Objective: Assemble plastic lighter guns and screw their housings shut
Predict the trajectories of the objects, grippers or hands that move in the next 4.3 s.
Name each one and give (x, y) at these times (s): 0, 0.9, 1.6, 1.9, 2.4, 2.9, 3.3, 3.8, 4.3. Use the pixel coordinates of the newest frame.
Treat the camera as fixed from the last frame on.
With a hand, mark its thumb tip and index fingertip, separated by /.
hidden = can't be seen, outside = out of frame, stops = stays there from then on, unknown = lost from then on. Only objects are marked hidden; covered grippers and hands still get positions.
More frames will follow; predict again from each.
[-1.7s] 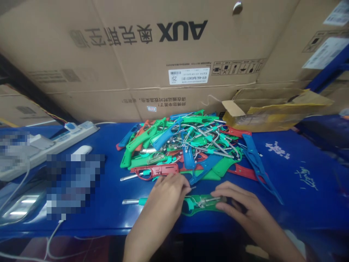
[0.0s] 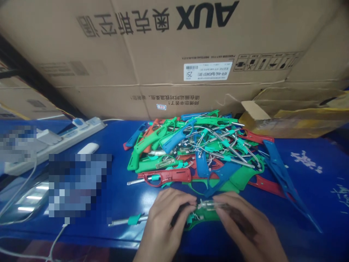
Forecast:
small clear gas cartridge: (215, 206) (215, 208) (214, 209) (215, 208) (212, 206) (212, 205) (213, 207) (213, 208) (209, 210)
left hand: (193, 204)/(199, 203) (193, 209)/(202, 208) (193, 210)/(203, 211) (193, 210)/(204, 212) (193, 206)/(201, 203) (193, 208)/(201, 208) (194, 208)/(202, 209) (193, 209)/(202, 212) (193, 210)/(202, 213)
right hand: (218, 211)/(212, 201) (220, 212)/(215, 207) (218, 213)/(214, 209) (217, 214)/(214, 208) (215, 213)/(212, 207) (216, 214)/(211, 204) (215, 214)/(208, 204) (214, 214)/(207, 204) (213, 216)/(203, 208)

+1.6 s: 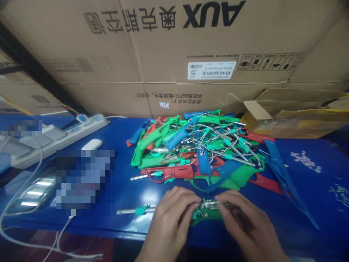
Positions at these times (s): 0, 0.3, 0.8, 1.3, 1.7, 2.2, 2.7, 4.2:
left hand: (195, 205)/(204, 206) (195, 205)/(205, 207) (195, 201)/(202, 199) (194, 203)/(202, 204) (196, 203)/(203, 205) (195, 204)/(204, 207) (195, 205)/(204, 208) (194, 228)/(187, 213)
right hand: (219, 208)/(215, 204) (218, 209)/(215, 203) (216, 208)/(213, 202) (217, 209)/(212, 199) (216, 209)/(209, 200) (215, 210)/(208, 200) (214, 211)/(204, 203) (214, 209)/(204, 202)

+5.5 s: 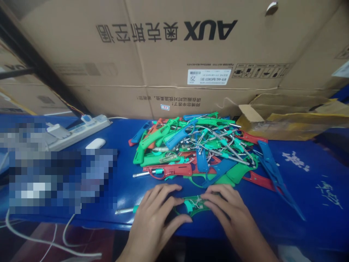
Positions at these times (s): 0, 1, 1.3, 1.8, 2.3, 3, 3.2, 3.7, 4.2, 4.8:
green lighter body with metal nozzle: (189, 206) (188, 204) (190, 203) (190, 203) (190, 203) (180, 209) (181, 209) (179, 209) (183, 209) (185, 211)
small clear gas cartridge: (204, 202) (207, 200) (210, 198) (210, 198) (210, 198) hidden hidden hidden hidden hidden
green housing cover half: (221, 180) (221, 180) (221, 180) (221, 180) (219, 186) (220, 217) (206, 213) (201, 207) (201, 209) (201, 213)
left hand: (191, 217)/(183, 204) (178, 213)/(178, 196) (163, 211)/(164, 197) (176, 210)/(176, 197) (180, 218)/(178, 197) (168, 206)/(168, 188) (165, 199)/(168, 183) (163, 209)/(169, 195) (157, 203)/(166, 199) (168, 203)/(170, 205)
right hand: (209, 201)/(200, 199) (216, 215)/(207, 199) (236, 203)/(228, 193) (219, 185)/(217, 177) (213, 187)/(219, 182) (228, 221)/(229, 213) (215, 218)/(215, 207) (208, 215)/(206, 201) (212, 214)/(214, 201) (213, 216)/(212, 201)

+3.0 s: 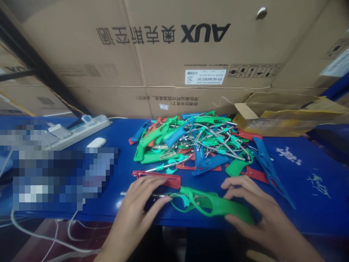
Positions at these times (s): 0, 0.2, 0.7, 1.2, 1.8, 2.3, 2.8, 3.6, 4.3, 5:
green lighter body with metal nozzle: (180, 202) (181, 202) (179, 202) (183, 202) (184, 204) (189, 200) (190, 196) (191, 198) (189, 198) (188, 197)
green housing cover half: (215, 205) (204, 202) (198, 196) (198, 197) (196, 201) (201, 196) (203, 193) (206, 198) (204, 199) (198, 195)
left hand: (168, 199)/(168, 182) (165, 193)/(168, 178) (163, 203)/(169, 189) (157, 198)/(166, 193) (168, 197)/(170, 199) (173, 197)/(175, 188) (173, 195)/(177, 187) (174, 195)/(178, 190) stops
right hand: (225, 211)/(226, 204) (212, 210)/(213, 200) (206, 207)/(204, 194) (210, 206)/(211, 193) (210, 208)/(209, 194) (212, 205)/(210, 190) (212, 201)/(209, 189) (213, 202)/(208, 188) (212, 207)/(207, 188) (208, 191)/(201, 170)

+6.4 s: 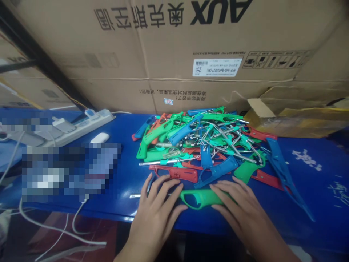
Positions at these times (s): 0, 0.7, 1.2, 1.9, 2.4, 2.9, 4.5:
green lighter body with metal nozzle: (191, 199) (195, 201) (196, 201) (193, 199) (194, 200) (192, 200) (202, 188)
green housing cover half: (206, 197) (209, 198) (211, 199) (209, 198) (207, 200) (202, 200) (207, 226)
left hand: (183, 202)/(185, 186) (181, 197)/(186, 191) (180, 196)/(187, 190) (175, 194)/(183, 188) (175, 195)/(184, 186) (178, 194)/(185, 186) (223, 193)/(227, 200)
right hand: (216, 206)/(208, 190) (219, 202)/(213, 187) (219, 203)/(214, 186) (218, 206)/(211, 187) (227, 211)/(208, 193) (224, 211)/(207, 195) (249, 233)/(232, 249)

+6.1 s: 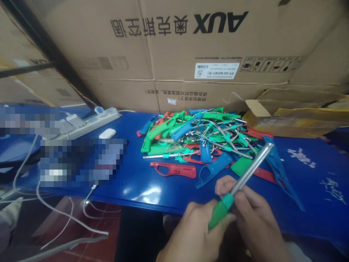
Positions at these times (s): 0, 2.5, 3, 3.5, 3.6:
green lighter body with metal nozzle: (224, 206) (248, 191) (249, 192) (257, 188) (260, 187)
green housing cover half: (217, 216) (242, 212) (243, 213) (245, 200) (244, 198)
right hand: (230, 190)/(219, 192) (246, 172)/(231, 175) (247, 174)/(235, 177) (267, 171)/(254, 170) (273, 169)/(257, 169)

